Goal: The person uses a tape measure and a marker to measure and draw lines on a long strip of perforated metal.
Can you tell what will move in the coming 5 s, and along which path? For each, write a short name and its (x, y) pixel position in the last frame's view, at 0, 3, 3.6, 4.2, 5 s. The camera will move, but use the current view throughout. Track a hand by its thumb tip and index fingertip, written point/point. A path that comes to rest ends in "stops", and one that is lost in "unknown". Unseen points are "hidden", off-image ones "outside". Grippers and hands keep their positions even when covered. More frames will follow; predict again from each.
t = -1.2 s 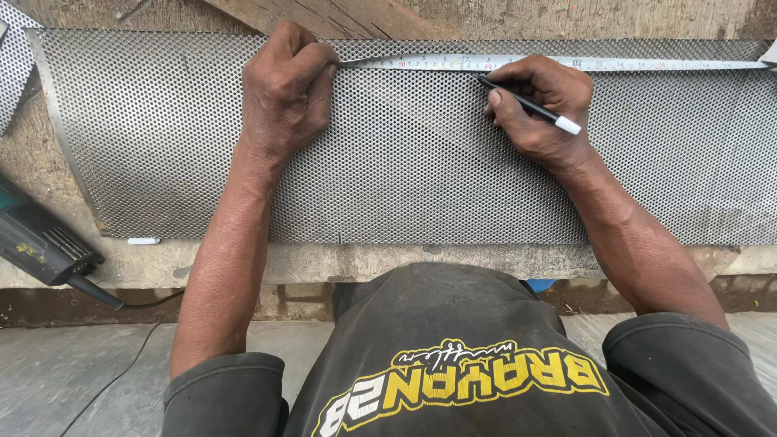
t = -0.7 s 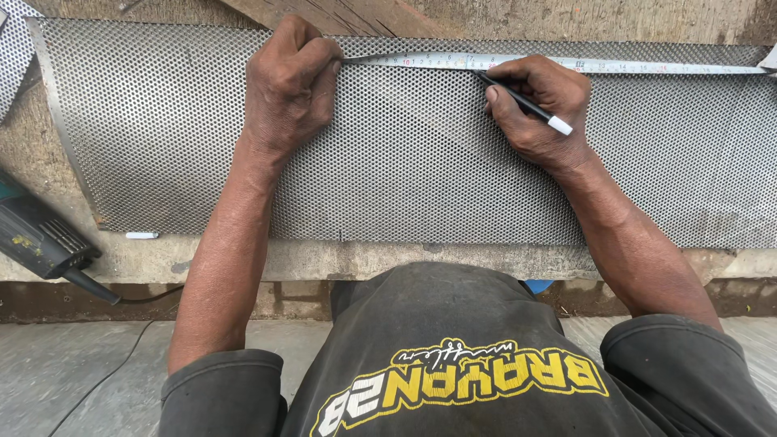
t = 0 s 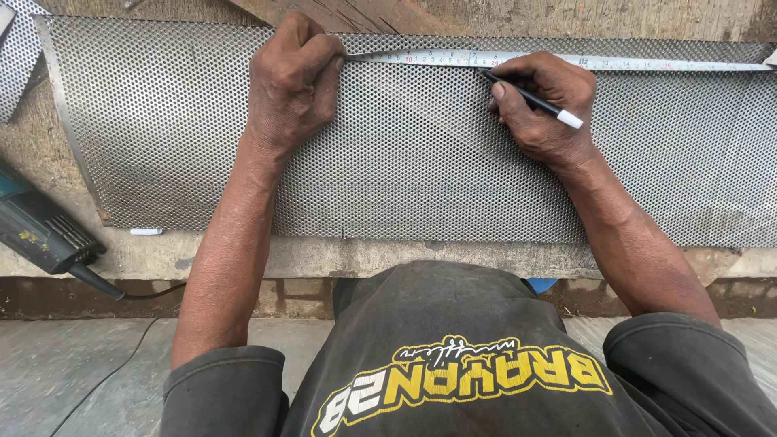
white tape measure: (597, 63) (542, 249) (557, 245) (565, 246) (554, 235)
black marker with white end: (532, 98) (695, 293) (517, 265) (515, 263) (601, 277)
left hand: (334, 60)/(340, 62) (337, 231)/(335, 246) (341, 226)/(341, 235) stops
right hand: (493, 86)/(494, 80) (678, 275)/(661, 247) (480, 257)/(482, 246) (479, 252)/(478, 246) (572, 253)/(564, 235)

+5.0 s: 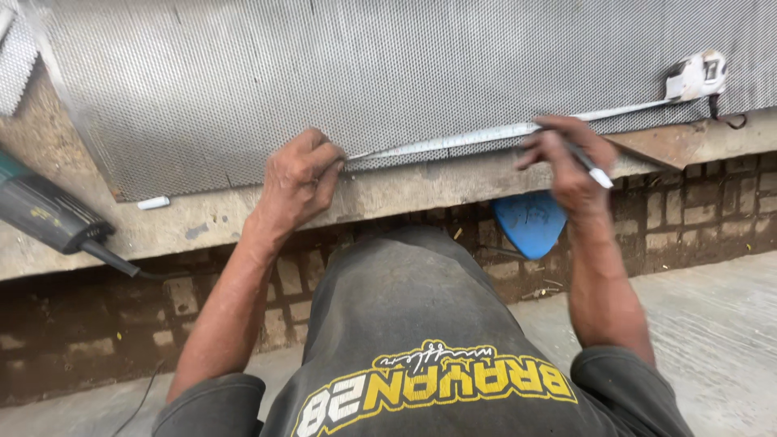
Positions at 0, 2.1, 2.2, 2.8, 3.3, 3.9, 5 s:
white tape measure: (528, 127) outside outside outside outside outside outside
black marker with white end: (579, 155) hidden hidden outside outside outside outside
left hand: (337, 166)/(339, 174) outside (433, 2)/(435, 1) outside outside outside outside

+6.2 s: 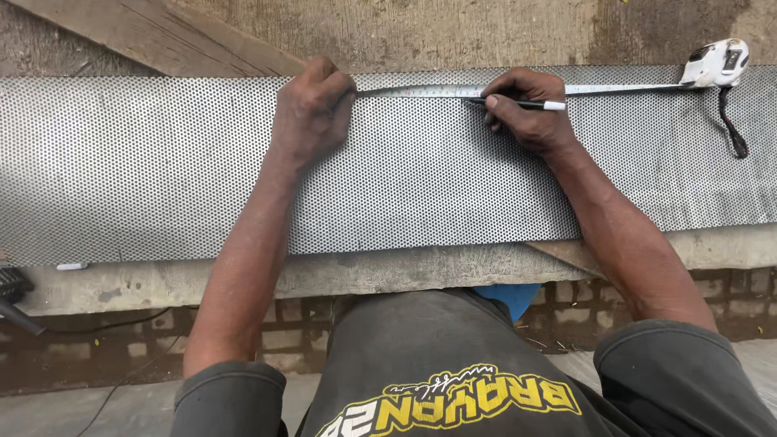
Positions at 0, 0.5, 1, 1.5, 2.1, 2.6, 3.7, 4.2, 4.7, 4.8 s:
white tape measure: (574, 89) (569, 89) (570, 92) (571, 92) (573, 90) (572, 92) (500, 166) (517, 220) (534, 215) (537, 211)
black marker with white end: (516, 103) (514, 104) (518, 103) (518, 106) (514, 104) (514, 105) hidden hidden (677, 235) (624, 242)
left hand: (353, 95)/(348, 100) (352, 92)/(349, 99) (336, 104)/(354, 100) (358, 99)/(351, 100) (358, 98)/(353, 98) (357, 98)/(353, 97) (372, 181)/(363, 188) (372, 236)/(370, 234) (366, 230)/(364, 236) (365, 226)/(360, 235)

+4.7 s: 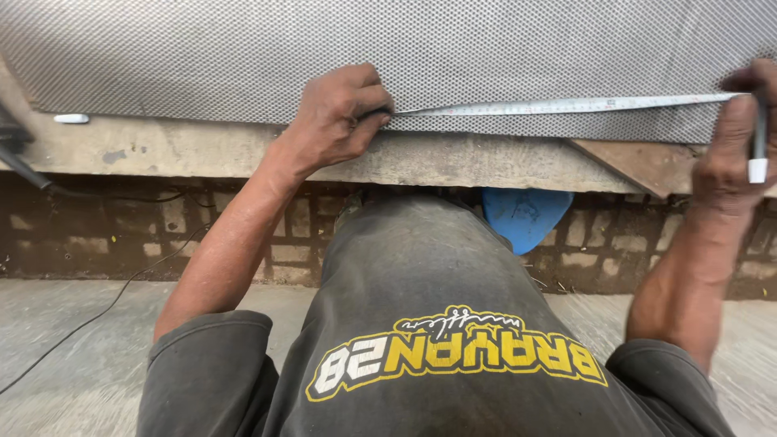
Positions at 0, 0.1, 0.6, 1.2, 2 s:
white tape measure: (589, 104) (592, 101) (610, 99) stops
black marker with white end: (760, 136) (691, 142) (564, 139) stops
right hand: (727, 108)/(719, 84) (666, 120)/(653, 97) (531, 129)/(530, 124) stops

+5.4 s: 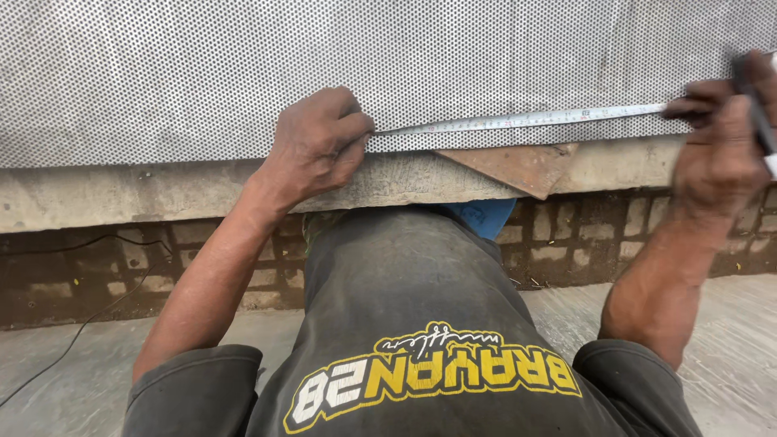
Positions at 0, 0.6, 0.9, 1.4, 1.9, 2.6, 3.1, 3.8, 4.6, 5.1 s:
white tape measure: (577, 115) (604, 107) (601, 107) (596, 106) (595, 105) (567, 90) (553, 6) outside outside outside
black marker with white end: (755, 115) (566, 135) (556, 138) (551, 145) (553, 145) (655, 72) (665, 28) outside outside outside
left hand: (356, 131)/(356, 145) (356, 131)/(363, 139) (357, 130)/(364, 137) (358, 131)/(364, 136) (358, 129)/(366, 134) (361, 99)/(361, 104) outside outside outside outside
right hand: (741, 108)/(716, 78) (517, 133)/(520, 125) (512, 133)/(515, 125) (509, 138)/(512, 136) (509, 143)/(511, 141) (600, 84)/(622, 47) (622, 30)/(646, 2) unknown

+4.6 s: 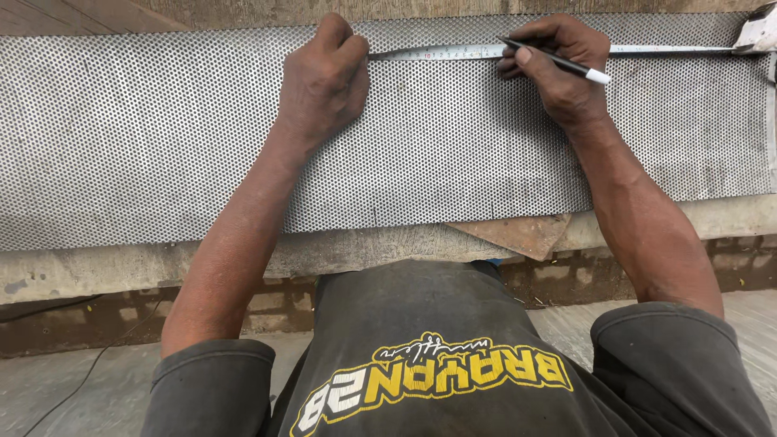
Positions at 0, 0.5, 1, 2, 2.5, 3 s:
white tape measure: (617, 50) (607, 48) (605, 47) (605, 47) (607, 45) (575, 57)
black marker with white end: (556, 59) (551, 63) (546, 63) (547, 63) (546, 61) (717, 76)
right hand: (516, 53)/(514, 42) (505, 62)/(504, 59) (502, 63)/(499, 59) (503, 64)/(501, 63) (503, 63)/(501, 62) (726, 31)/(707, 23)

